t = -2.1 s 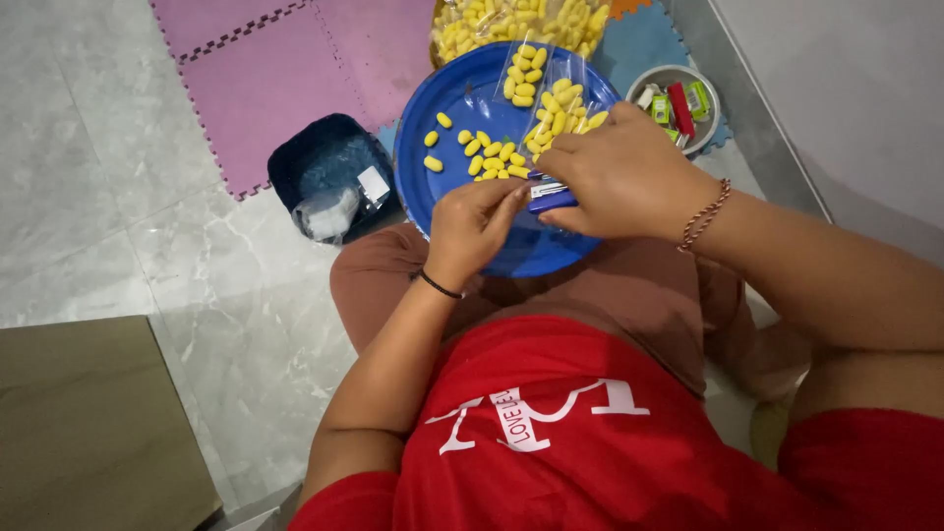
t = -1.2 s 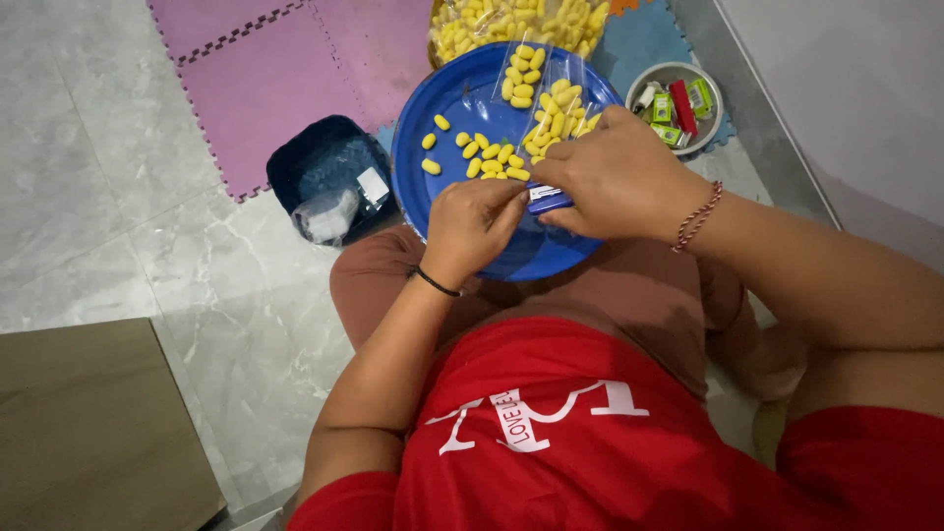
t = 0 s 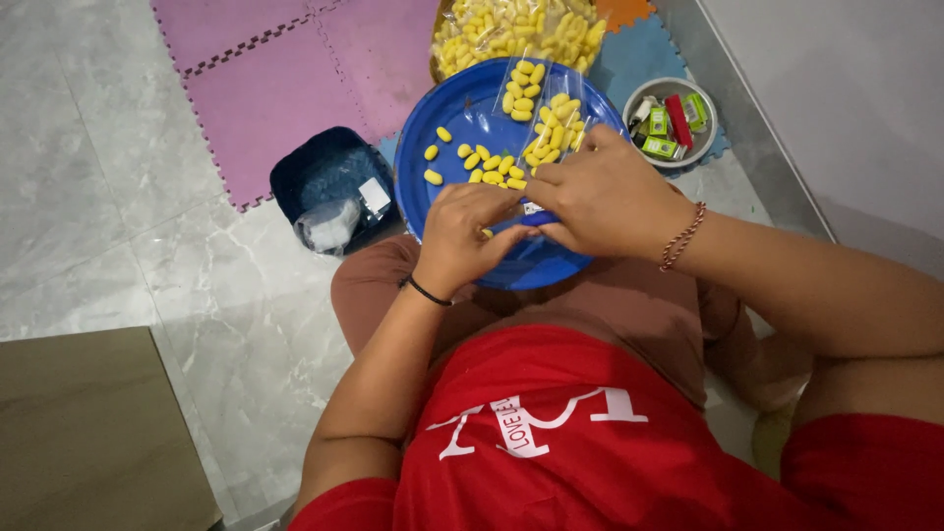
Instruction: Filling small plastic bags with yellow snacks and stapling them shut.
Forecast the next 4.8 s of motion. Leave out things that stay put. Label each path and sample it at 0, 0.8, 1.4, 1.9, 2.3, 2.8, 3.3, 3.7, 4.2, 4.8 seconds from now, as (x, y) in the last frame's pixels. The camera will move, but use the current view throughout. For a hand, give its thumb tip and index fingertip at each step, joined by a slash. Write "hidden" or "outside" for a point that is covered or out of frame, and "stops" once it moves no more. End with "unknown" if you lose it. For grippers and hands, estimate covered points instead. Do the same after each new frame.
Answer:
blue stapler: (540, 214) (514, 191) (479, 241) (493, 242) stops
small bag of yellow snacks: (499, 223) (458, 187) (459, 183) (475, 187) (488, 183) (478, 189) (486, 187) (494, 180) (482, 215) (585, 157)
left hand: (535, 230)/(525, 194) (446, 197)/(442, 172) (453, 189)/(434, 157) (482, 208)/(456, 178) (493, 215)/(458, 165) (478, 192)/(491, 164) (483, 194)/(475, 180) (491, 201)/(456, 154) (472, 211)/(482, 169) (444, 235)/(400, 162)
right hand: (547, 228)/(546, 194) (508, 217)/(509, 166) (471, 271)/(472, 218) (475, 217)/(490, 200) (489, 206)/(507, 194) (489, 207)/(507, 179) (488, 210)/(500, 195) (495, 199)/(512, 182) (483, 228)/(491, 193) (591, 172)/(597, 148)

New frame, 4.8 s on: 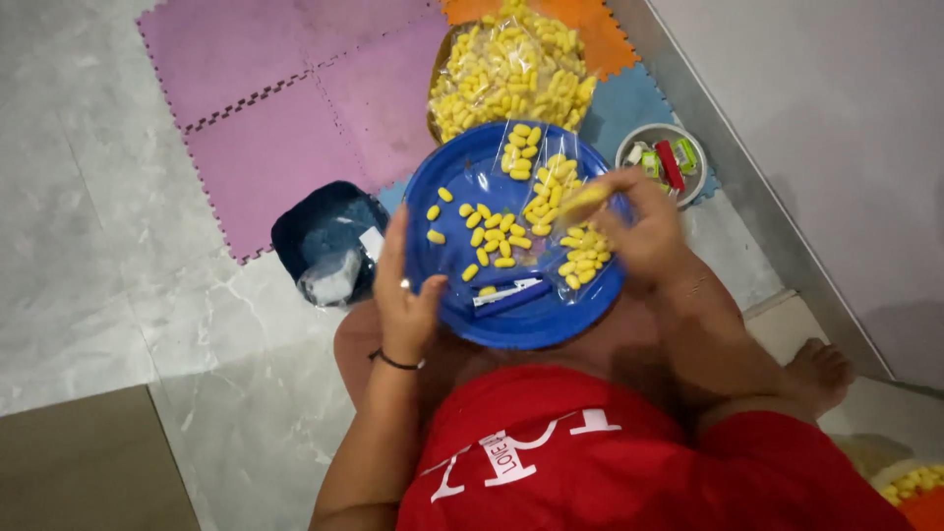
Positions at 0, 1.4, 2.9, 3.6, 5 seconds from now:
small bag of yellow snacks: (584, 201) (517, 28) hidden hidden hidden
small bag of yellow snacks: (547, 199) (547, 199) (530, 216) (495, 255) (497, 272)
left hand: (451, 282)/(406, 212) (438, 317)/(400, 251) (439, 323)/(397, 260) (512, 256)/(501, 218) (500, 253)/(504, 248)
right hand: (591, 215)/(596, 192) (541, 38)/(535, 16) (557, 187)/(563, 190) (521, 232)/(519, 232) (506, 237)/(506, 239)

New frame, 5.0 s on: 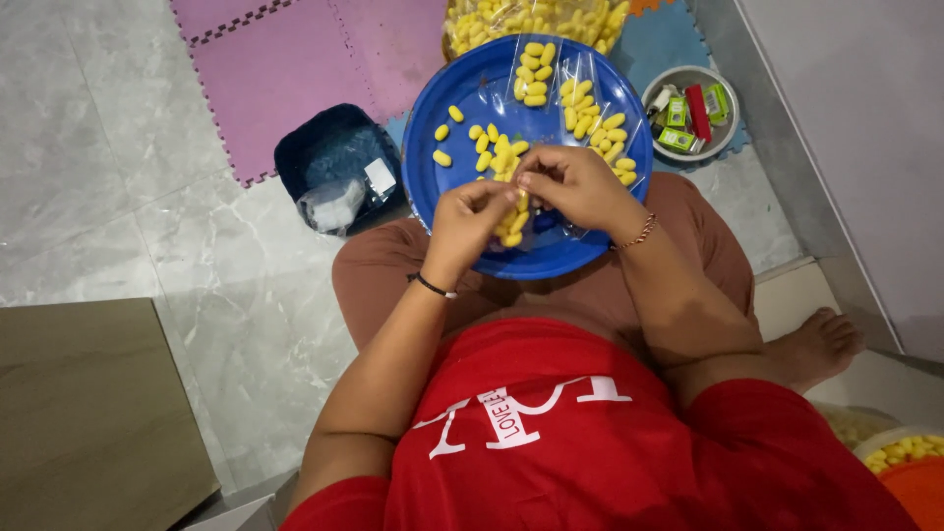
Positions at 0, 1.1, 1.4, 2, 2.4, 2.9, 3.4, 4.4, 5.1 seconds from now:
blue stapler: (546, 226) (546, 226) (546, 226) (501, 232) (505, 221) (549, 166) (539, 174) (555, 192) (557, 192)
small bag of yellow snacks: (512, 211) (505, 204) (509, 215) (465, 207) (465, 204) (511, 207) (500, 228) (516, 199) (516, 197)
left hand: (514, 196)/(518, 193) (494, 178)/(502, 175) (516, 186)/(505, 167) (461, 173)/(458, 163) (466, 172)/(461, 164) (513, 199)/(513, 189) (514, 207)/(511, 190) (517, 186)/(521, 176) (521, 199)/(525, 170)
right hand: (522, 180)/(522, 183) (522, 174)/(522, 174) (520, 172)/(523, 174) (504, 258)/(499, 209) (508, 242)/(505, 201) (521, 199)/(537, 141) (516, 194)/(522, 155) (556, 220)/(553, 166) (561, 211)/(560, 171)

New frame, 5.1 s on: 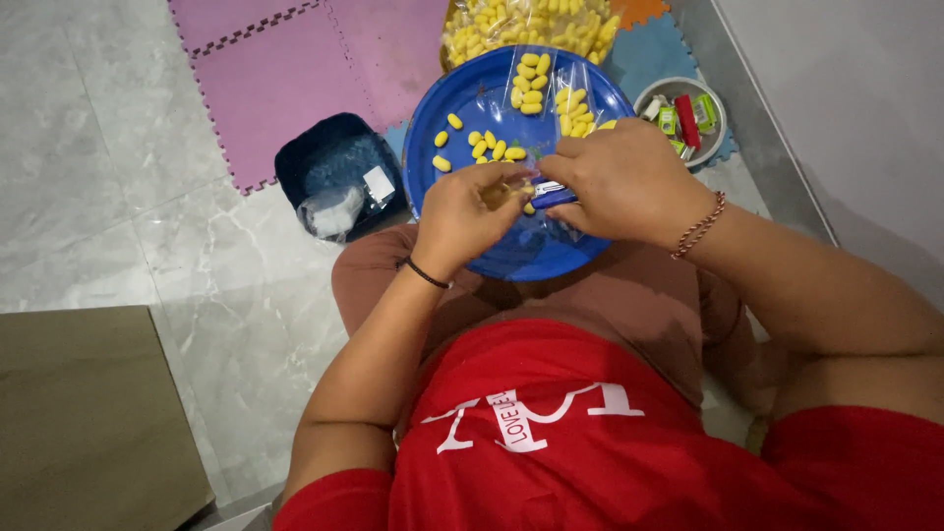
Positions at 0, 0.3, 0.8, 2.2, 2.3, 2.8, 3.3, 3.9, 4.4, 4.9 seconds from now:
blue stapler: (555, 192) (557, 199) (554, 199) (586, 170) (591, 174) (579, 197) (574, 199) (567, 204) (559, 203) (549, 200)
small bag of yellow snacks: (515, 196) (512, 197) (509, 199) (526, 206) (526, 206) (530, 200) (523, 205) (526, 208) (522, 207) (492, 176)
left hand: (520, 198)/(523, 170) (530, 211)/(530, 170) (542, 211)/(539, 177) (526, 185)/(536, 186) (526, 184)/(535, 185) (537, 195)/(545, 191) (538, 212)/(544, 180) (551, 228)/(549, 181) (548, 220)/(545, 184) (482, 185)/(482, 162)
right hand: (559, 211)/(557, 172) (561, 215)/(563, 176) (564, 207)/(565, 179) (559, 198)/(567, 151) (571, 213)/(580, 157) (572, 226)/(574, 174) (571, 226)/(572, 183) (566, 224)/(566, 183) (557, 216)/(554, 180) (537, 227)/(545, 176)

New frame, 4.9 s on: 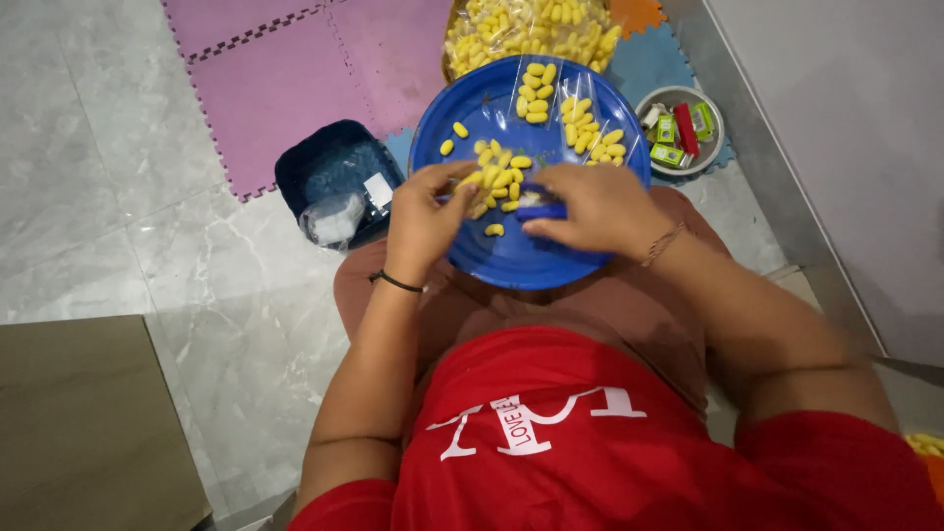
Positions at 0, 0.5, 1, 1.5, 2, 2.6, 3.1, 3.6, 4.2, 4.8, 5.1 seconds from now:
blue stapler: (541, 205) (509, 241) (520, 243) stops
small bag of yellow snacks: (485, 181) (500, 182) (500, 194) (507, 186) (502, 210) (505, 212) (523, 219) (653, 12) (564, 5) (568, 8) (556, 10)
left hand: (476, 191)/(476, 168) (487, 183)/(477, 163) (498, 201)/(494, 191) (533, 218)/(485, 160) (497, 209)/(499, 155) (518, 240)/(506, 214) (523, 239)/(514, 233) (479, 210)/(472, 182) stops
right hand: (530, 231)/(538, 182) (500, 261)/(510, 217) (508, 222)/(514, 207) (511, 214)/(535, 215) (517, 228)/(525, 207) (527, 231)/(532, 214) (524, 235)/(526, 213) (672, 32)/outside (600, 9)/(591, 14) (615, 19)/(598, 4) (589, 32)/(592, 17)

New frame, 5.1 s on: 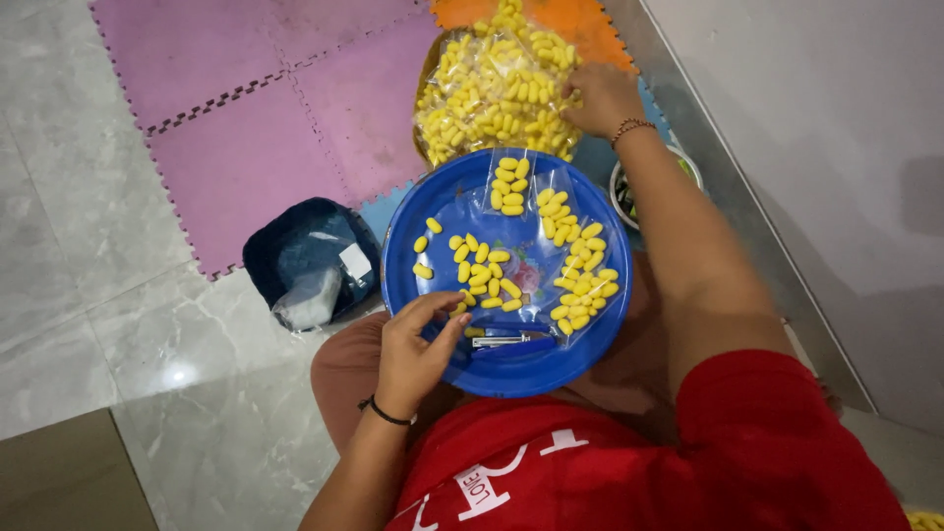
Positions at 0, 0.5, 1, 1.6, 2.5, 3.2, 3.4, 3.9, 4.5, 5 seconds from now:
small bag of yellow snacks: (509, 184) (509, 184) (509, 184) (500, 201) (498, 336) (491, 327) (493, 326) (497, 329) (498, 341) (497, 339)
left hand: (467, 320)/(460, 296) (464, 319)/(458, 297) (466, 321)/(458, 298) (464, 329)/(451, 299) (494, 320)/(501, 331) (485, 314)/(490, 313) (484, 313)/(488, 312) (476, 312)/(488, 308) (508, 328)/(498, 310) (507, 322)/(505, 313)
right hand: (569, 114)/(571, 100) (575, 127)/(575, 120) (566, 125)/(565, 120) (517, 188)/(516, 183) (503, 328)/(504, 306) (516, 303)/(514, 288) (517, 308)/(516, 298) (516, 306)/(517, 304) (510, 316)/(516, 320) (517, 311)/(519, 312)

